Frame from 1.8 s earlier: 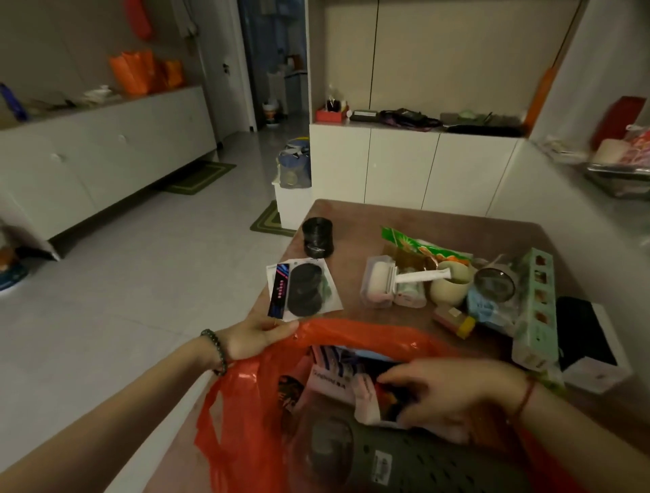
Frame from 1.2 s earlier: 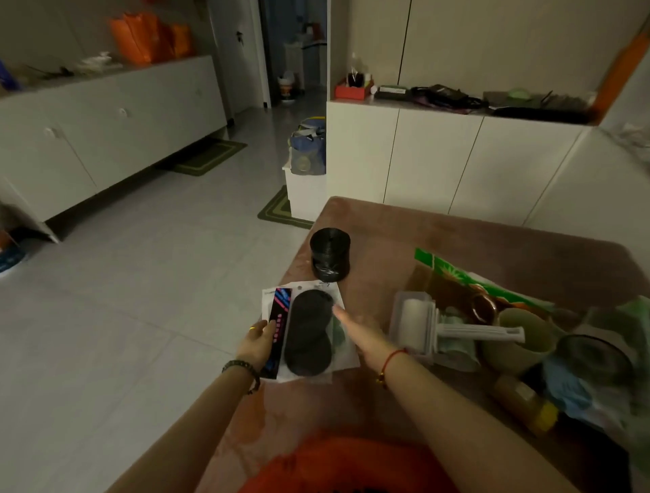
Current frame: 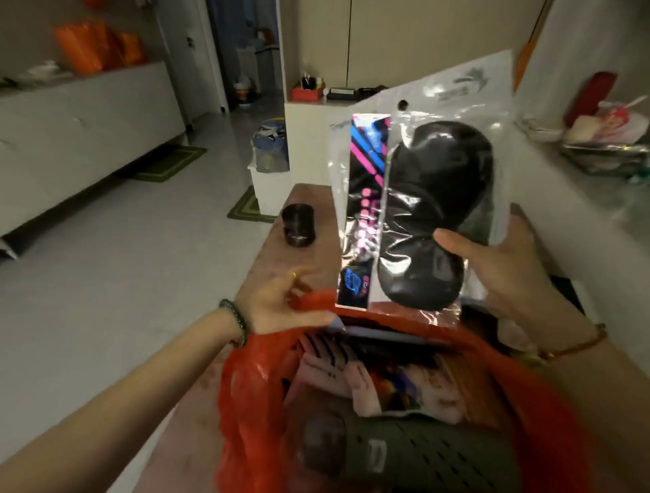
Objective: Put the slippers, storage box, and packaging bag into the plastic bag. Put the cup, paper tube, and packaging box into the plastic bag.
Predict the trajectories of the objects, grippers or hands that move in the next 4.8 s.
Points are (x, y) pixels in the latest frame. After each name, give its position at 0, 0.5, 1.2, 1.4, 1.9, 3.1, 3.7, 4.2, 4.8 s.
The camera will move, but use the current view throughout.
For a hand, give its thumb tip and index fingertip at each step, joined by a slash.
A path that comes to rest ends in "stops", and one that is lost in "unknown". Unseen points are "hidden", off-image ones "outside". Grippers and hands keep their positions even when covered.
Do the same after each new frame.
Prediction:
red plastic bag: (396, 407) (377, 396) (364, 385) (364, 385) (364, 385) (364, 385) (366, 381) (370, 381) (377, 396)
clear packet with black eye mask: (421, 201) (337, 369) (297, 372) stops
black roll of garbage bags: (299, 225) (299, 225) (299, 225) (301, 221) (301, 227) (344, 345) (356, 355) stops
white lint roller with clear cover: (368, 263) (368, 263) (368, 263) (368, 263) (366, 256) (408, 342) (415, 355) (439, 363) (439, 363)
left hand: (337, 319)/(328, 275) (306, 294)/(308, 298) (293, 238)/(291, 247) (308, 223)/(287, 213) (311, 224)/(295, 202) (350, 335)/(349, 295) (318, 270)/(315, 279) (325, 259)/(322, 269) (327, 233)/(326, 251)
right hand: (427, 230)/(445, 196) (358, 383)/(347, 364) (389, 246)/(382, 233) (376, 245)/(375, 229) (382, 265)/(380, 242) (456, 382)/(451, 357) (458, 388)/(442, 350) (493, 341)/(491, 333) (522, 265)/(519, 255)

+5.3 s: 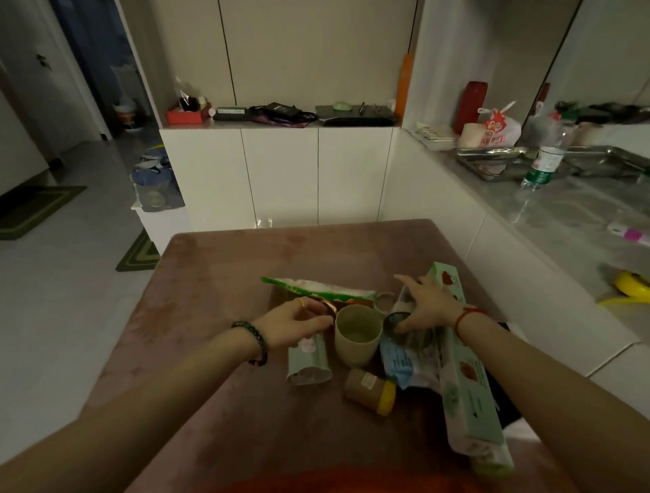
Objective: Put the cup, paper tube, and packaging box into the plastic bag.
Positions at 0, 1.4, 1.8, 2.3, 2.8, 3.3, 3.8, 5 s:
red plastic bag: (355, 485) (355, 485) (355, 485) (355, 485) outside outside outside (324, 487)
pale green cup with gold ring handle: (357, 334) (395, 312) outside outside outside stops
clear cup with beige rim: (406, 320) outside outside outside outside hidden outside hidden
small toothpick jar with yellow lid: (370, 391) (370, 391) hidden hidden hidden hidden hidden (354, 390)
left hand: (333, 316)/(329, 307) outside/(239, 463) outside unknown
right hand: (391, 327)/(395, 272) (376, 322)/(407, 254) unknown

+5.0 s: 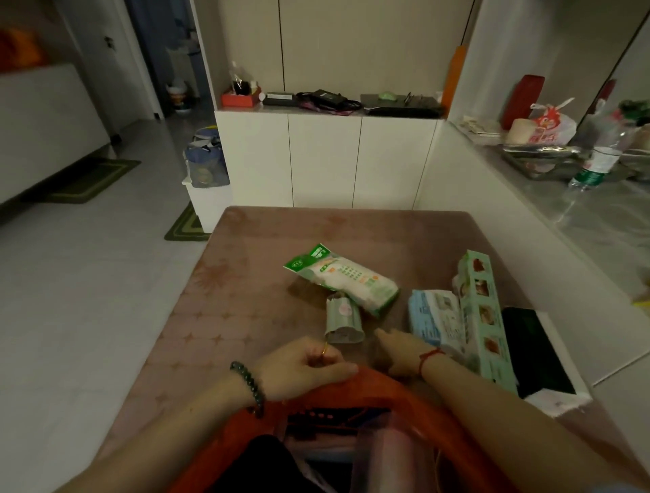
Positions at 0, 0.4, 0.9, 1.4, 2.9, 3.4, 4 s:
red plastic bag: (345, 437) (378, 456) (335, 452) (342, 454) stops
small toothpick jar with yellow lid: (381, 356) (389, 347) (319, 439) (331, 426) stops
small mint green pack with pink label: (344, 318) (344, 318) (344, 318) (342, 319) (259, 311) outside outside
green and white pack of disposable gloves: (343, 278) (343, 278) (343, 278) (343, 278) (404, 222) (557, 379) (608, 454)
left hand: (359, 364)/(335, 392) (351, 363)/(342, 395) (310, 363)/(302, 391) (301, 317)/(304, 336) (248, 304)/(291, 300) outside outside
right hand: (383, 372)/(373, 328) (365, 362)/(346, 301) (304, 455)/(302, 432) (321, 320)/(350, 295) (410, 264)/(409, 244) outside/(555, 451) outside

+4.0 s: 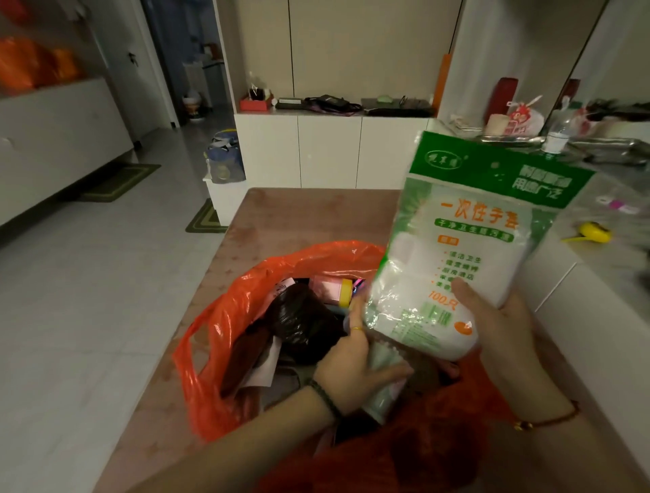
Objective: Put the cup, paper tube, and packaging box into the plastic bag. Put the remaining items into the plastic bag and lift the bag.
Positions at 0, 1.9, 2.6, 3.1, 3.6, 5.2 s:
small mint green pack with pink label: (384, 378) (369, 401) stops
green and white pack of disposable gloves: (462, 244) (252, 333) stops
long light green foil box: (442, 246) (442, 246) (442, 246) (442, 246) (442, 246) (420, 329)
left hand: (411, 368)/(360, 290) (186, 314)/(155, 281) unknown
right hand: (450, 283)/(457, 266) outside/(299, 433) unknown

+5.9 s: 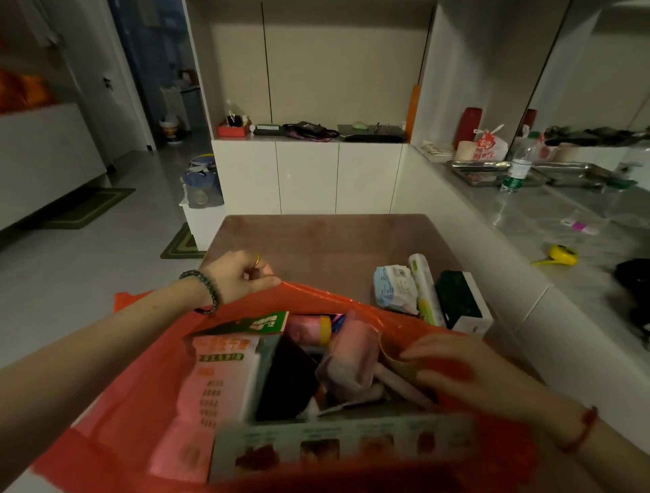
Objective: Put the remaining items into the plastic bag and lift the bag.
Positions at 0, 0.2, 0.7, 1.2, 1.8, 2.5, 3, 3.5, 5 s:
red plastic bag: (295, 396) (305, 383) (297, 337) (308, 387) (295, 404) (290, 359) (300, 297) (304, 308) (312, 307)
blue and white wet wipes pack: (395, 289) (395, 289) (392, 281) (374, 264) (291, 247) stops
green and white cling film roll: (426, 290) (426, 290) (426, 290) (426, 290) (426, 290) (426, 290) (426, 290) (426, 290) (351, 258)
left hand: (279, 281)/(269, 287) (280, 272)/(272, 283) (281, 262)/(276, 271) (280, 260)/(274, 269) (275, 292)/(267, 285) (168, 208)/(146, 221) (177, 147)/(166, 149) (198, 184)/(183, 197) (211, 207)/(197, 223)
right hand: (411, 376)/(392, 358) (418, 267)/(420, 247) (385, 292)/(380, 276) (408, 258)/(391, 236) (367, 337)/(369, 299) (427, 252)/(418, 252) (392, 183)/(391, 184) (435, 256)/(436, 261) (301, 244)/(312, 262)

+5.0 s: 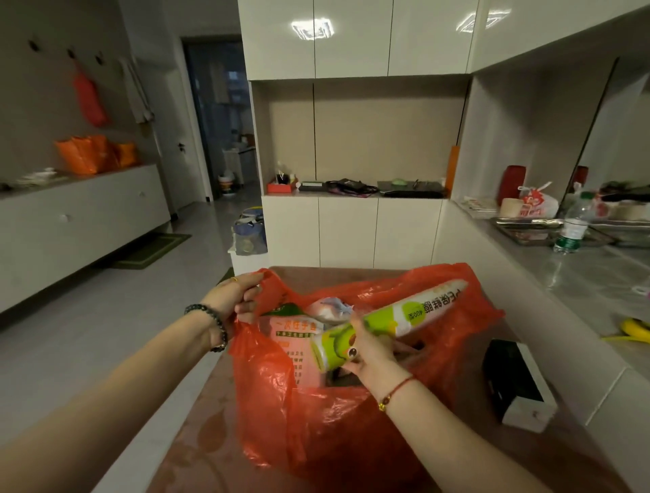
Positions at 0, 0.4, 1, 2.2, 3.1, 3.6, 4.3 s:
red plastic bag: (350, 376) (343, 370) (346, 353) (342, 354) (339, 353) (340, 366) (352, 310)
green and white cling film roll: (391, 323) (381, 350) (375, 351) (375, 351) (375, 351) (375, 351) hidden
dark green and white tissue pack: (518, 383) (518, 383) (518, 358) (342, 309) stops
left hand: (262, 272)/(250, 288) (249, 257)/(240, 271) (243, 246)/(234, 265) (241, 254)/(235, 266) (239, 257)/(228, 273) (270, 267)/(270, 281) (264, 163)/(271, 168)
right hand: (341, 309)/(351, 326) (370, 374)/(362, 365) (500, 367)/(544, 369) (407, 315)/(423, 283) (469, 297)/(479, 300) (442, 243)/(447, 253) (430, 155)/(424, 154)

